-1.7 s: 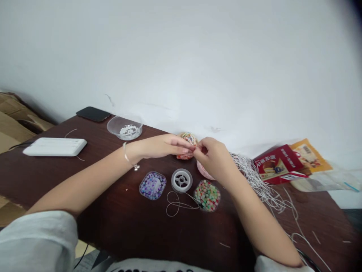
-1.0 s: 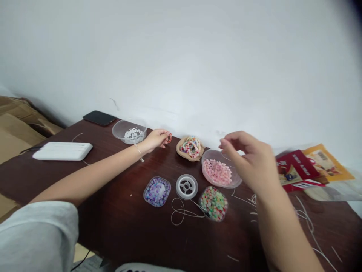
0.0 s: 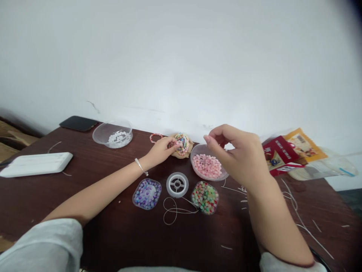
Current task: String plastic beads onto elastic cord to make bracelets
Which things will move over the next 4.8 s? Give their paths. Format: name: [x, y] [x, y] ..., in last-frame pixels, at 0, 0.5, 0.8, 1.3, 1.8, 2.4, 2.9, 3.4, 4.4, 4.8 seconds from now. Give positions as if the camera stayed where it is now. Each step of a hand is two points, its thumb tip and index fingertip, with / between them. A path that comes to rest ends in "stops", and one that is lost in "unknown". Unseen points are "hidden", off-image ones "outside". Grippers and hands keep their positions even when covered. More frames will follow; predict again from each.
pale pink bead bracelet: [178, 144] [182, 136] [188, 142] [183, 145] [179, 139] [180, 144] [180, 144] [183, 154] [183, 155] [180, 155]
left hand: [181, 146]/[178, 148] [160, 112]/[193, 123] [166, 120]/[187, 136] [173, 134]/[173, 142] [160, 129]/[173, 125] [169, 127]/[167, 142] [175, 143]/[172, 138] [177, 140]/[180, 155] [182, 153]/[192, 146] [182, 154]/[189, 156]
right hand: [208, 139]/[210, 144] [195, 137]/[191, 134] [199, 137]/[197, 137] [197, 144]/[198, 131] [194, 146]/[194, 128] [194, 141]/[193, 134] [190, 144]/[187, 141] [193, 136]/[195, 154] [185, 149]/[184, 145] [183, 147]/[183, 145]

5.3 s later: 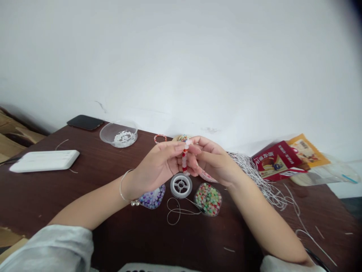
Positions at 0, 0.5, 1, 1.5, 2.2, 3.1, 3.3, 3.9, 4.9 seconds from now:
left hand: [185, 147]/[198, 155] [183, 157]/[196, 155] [178, 153]/[173, 158] [177, 150]/[173, 160] [169, 137]/[165, 143] [186, 154]/[191, 168] [182, 152]/[190, 161] [176, 144]/[176, 152] [170, 140]/[169, 148]
right hand: [191, 150]/[190, 148] [190, 153]/[190, 148] [202, 146]/[202, 143] [201, 148]/[202, 142] [198, 158]/[194, 142] [196, 154]/[193, 148] [194, 158]/[190, 152] [195, 154]/[198, 153] [195, 155]/[196, 150]

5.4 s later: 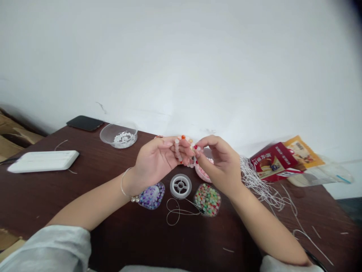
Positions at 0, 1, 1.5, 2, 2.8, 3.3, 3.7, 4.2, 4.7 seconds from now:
pale pink bead bracelet: [186, 150] [172, 156] [129, 172] [164, 177] [170, 171] [170, 173] [168, 174] [166, 176] [165, 176]
left hand: [174, 144]/[188, 147] [178, 153]/[188, 129] [185, 172]/[184, 180] [184, 174]/[176, 169] unknown
right hand: [197, 153]/[197, 149] [179, 162]/[170, 151] [234, 157]/[228, 137] [171, 182]/[156, 166] [178, 169]/[168, 160] [184, 164]/[169, 159] [182, 164]/[168, 149] [178, 168]/[164, 169] [181, 166]/[165, 168]

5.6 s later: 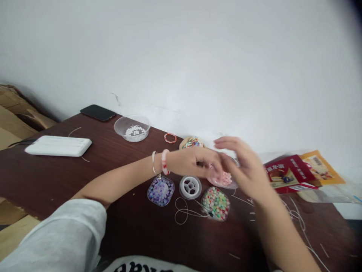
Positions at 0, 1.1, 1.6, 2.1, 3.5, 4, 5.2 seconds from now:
pale pink bead bracelet: [165, 162] [174, 181] [191, 223] [187, 192] hidden [195, 159] [175, 136]
left hand: [215, 170]/[218, 165] [215, 213]/[200, 212] [249, 181]/[254, 183] [217, 204]/[211, 207] unknown

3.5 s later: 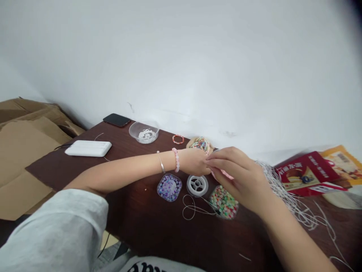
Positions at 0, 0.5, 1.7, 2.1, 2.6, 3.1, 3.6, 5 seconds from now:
pale pink bead bracelet: hidden [197, 155] [183, 137] stops
red, yellow and pink bead bracelet: hidden hidden hidden hidden [200, 145] [200, 142] [211, 145] [209, 141]
right hand: [212, 170]/[205, 165] [203, 150]/[205, 157] [266, 159]/[261, 146] [258, 157]/[256, 145] [252, 149]/[248, 144] [242, 149]/[240, 145] [220, 150]/[219, 147] [219, 150]/[215, 158]

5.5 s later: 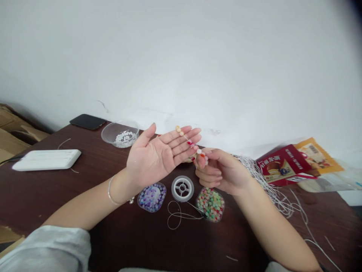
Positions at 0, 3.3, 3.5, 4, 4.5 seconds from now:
red, yellow and pink bead bracelet: [192, 146] [166, 167] [162, 160] [156, 173] [163, 170]
left hand: [157, 124]/[190, 127] [211, 159]/[205, 157] [210, 154]/[208, 157] [177, 124]/[187, 127] [175, 126]/[182, 130]
right hand: [203, 152]/[204, 167] [200, 175]/[186, 163] [205, 167]/[196, 154] [196, 171]/[191, 168] [173, 180]/[177, 183]

